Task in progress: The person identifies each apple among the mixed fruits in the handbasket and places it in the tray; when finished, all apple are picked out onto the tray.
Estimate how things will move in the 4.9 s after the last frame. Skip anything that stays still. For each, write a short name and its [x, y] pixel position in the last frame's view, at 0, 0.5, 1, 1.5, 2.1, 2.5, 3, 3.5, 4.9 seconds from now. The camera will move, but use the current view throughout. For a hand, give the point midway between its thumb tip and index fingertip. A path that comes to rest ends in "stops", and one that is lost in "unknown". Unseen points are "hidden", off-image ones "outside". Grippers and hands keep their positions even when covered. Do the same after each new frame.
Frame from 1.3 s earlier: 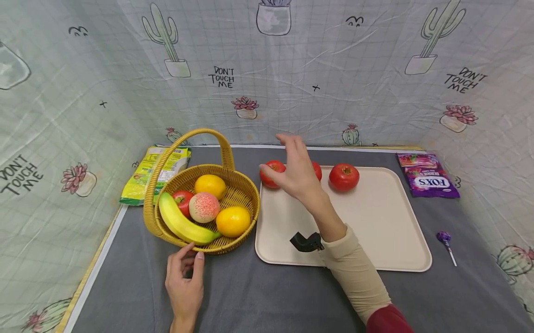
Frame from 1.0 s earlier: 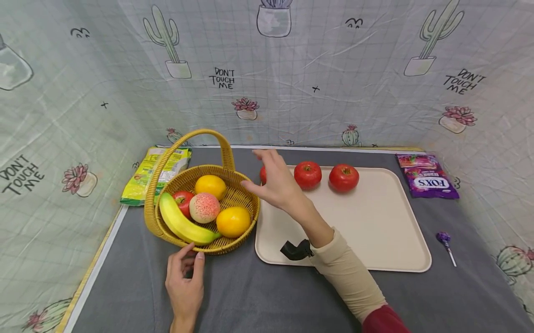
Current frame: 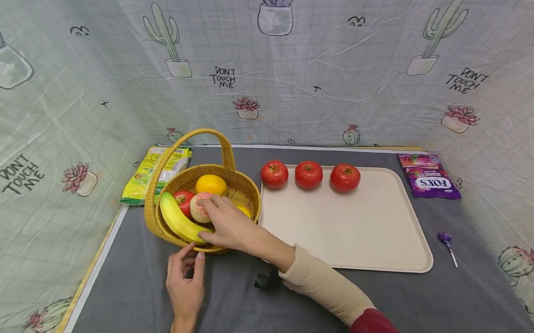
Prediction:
pink speckled peach: [203, 206] [203, 206] [203, 206] [202, 209] [201, 207] [207, 197] [224, 187] [230, 190] [236, 196]
right hand: [197, 220] [194, 230] [193, 235] [193, 217] [193, 212] [198, 202] [217, 190] [224, 190] [181, 227]

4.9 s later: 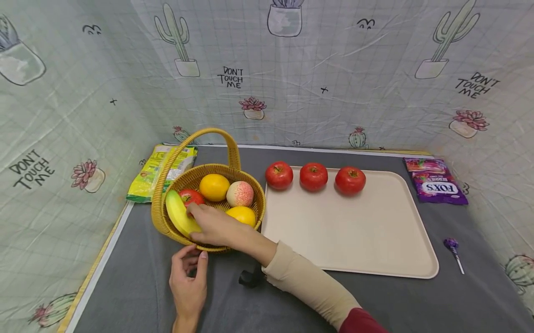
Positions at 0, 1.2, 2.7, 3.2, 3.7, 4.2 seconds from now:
yellow banana: [182, 219] [188, 199] [235, 182] [234, 180] [238, 181] [238, 181]
right hand: [187, 225] [192, 205] [231, 178] [221, 178] [194, 193] [187, 202]

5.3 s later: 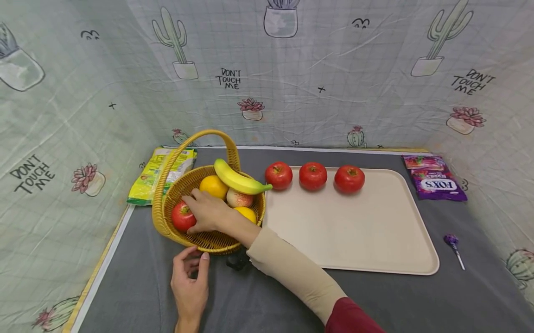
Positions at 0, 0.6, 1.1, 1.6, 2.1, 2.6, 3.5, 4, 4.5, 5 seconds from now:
red apple: [186, 216] [188, 219] [193, 210] [211, 206] [244, 202] [274, 193] [351, 162] [383, 163] [386, 174] [384, 180]
right hand: [182, 216] [183, 219] [189, 210] [206, 207] [240, 204] [269, 193] [350, 158] [383, 158] [387, 171] [384, 175]

